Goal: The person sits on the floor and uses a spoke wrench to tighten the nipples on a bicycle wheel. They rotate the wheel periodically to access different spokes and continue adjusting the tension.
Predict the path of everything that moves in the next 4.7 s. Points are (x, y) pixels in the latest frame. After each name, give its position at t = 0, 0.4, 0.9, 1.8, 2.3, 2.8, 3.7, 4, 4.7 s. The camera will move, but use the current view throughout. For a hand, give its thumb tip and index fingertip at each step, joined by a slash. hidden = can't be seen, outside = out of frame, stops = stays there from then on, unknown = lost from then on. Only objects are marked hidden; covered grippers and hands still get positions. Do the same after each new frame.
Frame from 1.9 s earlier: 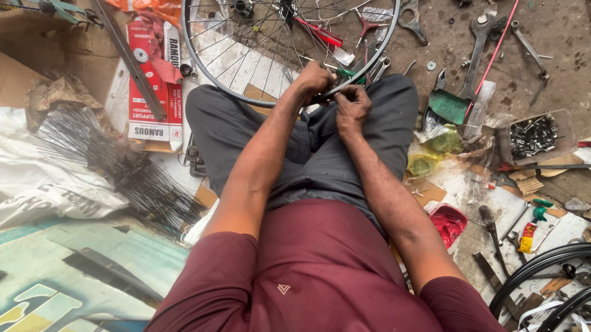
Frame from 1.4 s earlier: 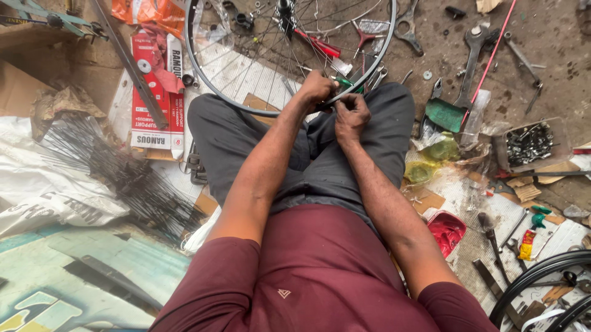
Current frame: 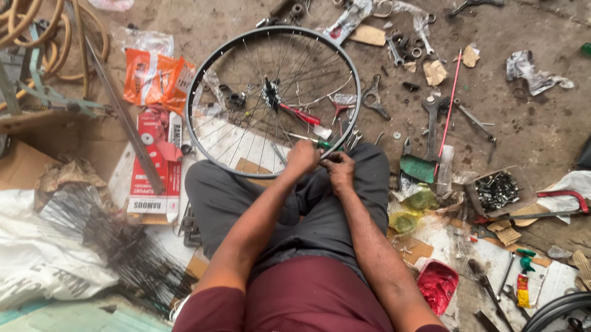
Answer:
spoked bicycle wheel with grey rim: (272, 97) (272, 101) (272, 99) (273, 99) (276, 94) (278, 100) (280, 101) (279, 100) (285, 96)
left hand: (321, 149)/(313, 145) (320, 156)/(319, 157) (321, 152)/(318, 153) (322, 152)/(322, 155) (318, 156)/(311, 158) (312, 166)/(301, 169) (299, 165)/(295, 158) (314, 161)/(315, 160) (330, 153)/(328, 157)
right hand: (323, 160)/(328, 157) (323, 162)/(324, 159) (322, 162)/(323, 159) (321, 161)/(324, 159) (334, 160)/(330, 155) (342, 154)/(340, 149) (340, 154)/(343, 152) (338, 159)/(336, 156) (333, 161)/(334, 158)

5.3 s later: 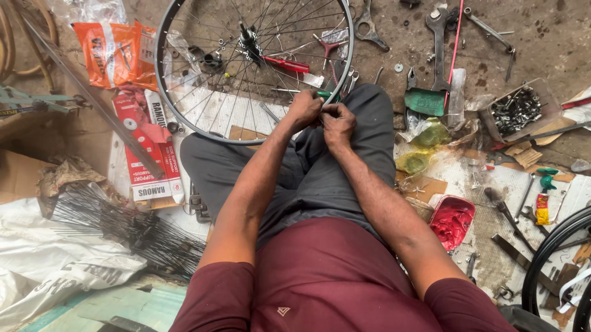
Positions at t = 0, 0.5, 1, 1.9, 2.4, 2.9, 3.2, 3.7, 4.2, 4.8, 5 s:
spoked bicycle wheel with grey rim: (253, 50) (252, 51) (253, 55) (259, 49) (264, 51) stops
left hand: (322, 98)/(321, 103) (325, 96)/(324, 102) (324, 99)/(326, 106) (311, 70)/(316, 73) (322, 89)/(321, 94) (323, 101)/(323, 105) (323, 100)/(322, 104) (323, 99)/(323, 104) (321, 98)/(321, 104) (321, 98)/(319, 102) (322, 99)/(324, 102)
right hand: (321, 111)/(322, 110) (324, 109)/(325, 108) (325, 112)/(328, 109) (339, 99)/(345, 96) (330, 103)/(334, 99) (324, 110)/(328, 108) stops

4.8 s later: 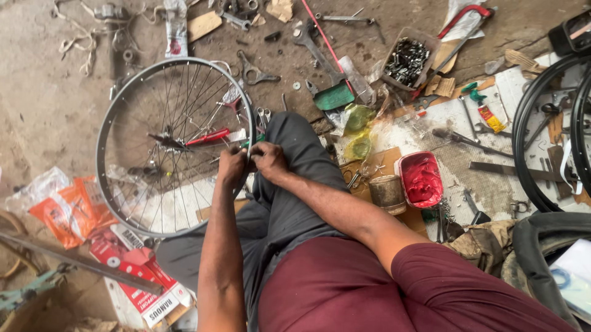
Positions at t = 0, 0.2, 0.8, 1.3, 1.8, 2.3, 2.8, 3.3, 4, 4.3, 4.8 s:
spoked bicycle wheel with grey rim: (174, 146) (174, 145) (174, 147) (175, 142) (172, 151) (168, 151) (166, 153) (168, 155) (176, 156) stops
left hand: (245, 148)/(246, 152) (245, 149)/(249, 150) (245, 151)/(251, 153) (245, 146)/(251, 146) (250, 158)/(255, 162) (253, 171)/(250, 171) (245, 159)/(246, 168) (246, 159)/(248, 168) (253, 165)/(256, 167) (251, 163)/(254, 170) (246, 166)/(248, 171)
right hand: (253, 155)/(252, 151) (253, 155)/(252, 152) (253, 156)/(252, 153) (257, 149)/(257, 144) (254, 166)/(254, 165) (249, 167)/(250, 162) (248, 169)/(248, 166) (250, 169)/(252, 164) (256, 172)/(256, 169) (254, 174)/(253, 172) (258, 158)/(255, 159)

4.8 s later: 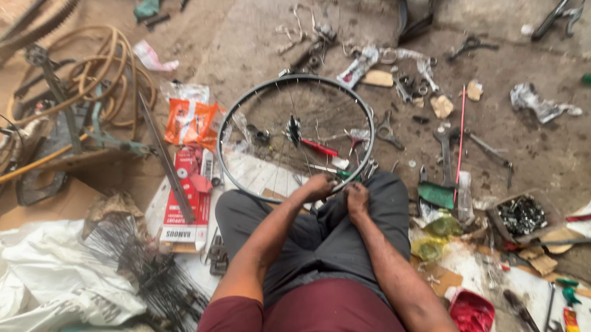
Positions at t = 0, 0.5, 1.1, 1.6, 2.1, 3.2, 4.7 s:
left hand: (337, 183)/(333, 188) (314, 167)/(307, 164) (295, 117)/(303, 129) (304, 127)/(307, 128) (298, 138)/(303, 137) (316, 144)/(319, 147) (321, 175)/(319, 170)
right hand: (347, 186)/(343, 184) (350, 176)/(349, 177) (338, 178)/(341, 176) (338, 175)/(341, 173) (338, 175)/(340, 173) (356, 170)/(341, 174) outside

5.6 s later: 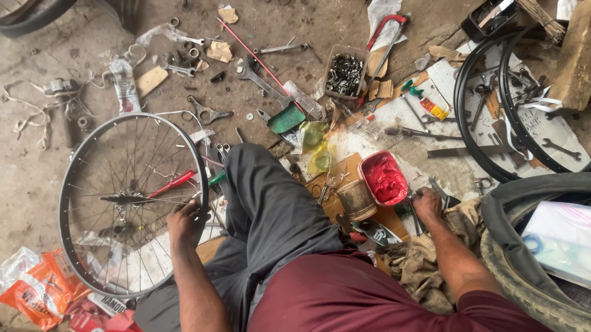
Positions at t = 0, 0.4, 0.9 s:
spoked bicycle wheel with grey rim: (132, 203) (129, 199) (122, 190)
left hand: (193, 201)/(193, 199) (191, 199)/(191, 198) (194, 188)/(195, 189)
right hand: (416, 194)/(415, 184) (411, 198)/(408, 189) (417, 175)/(416, 169)

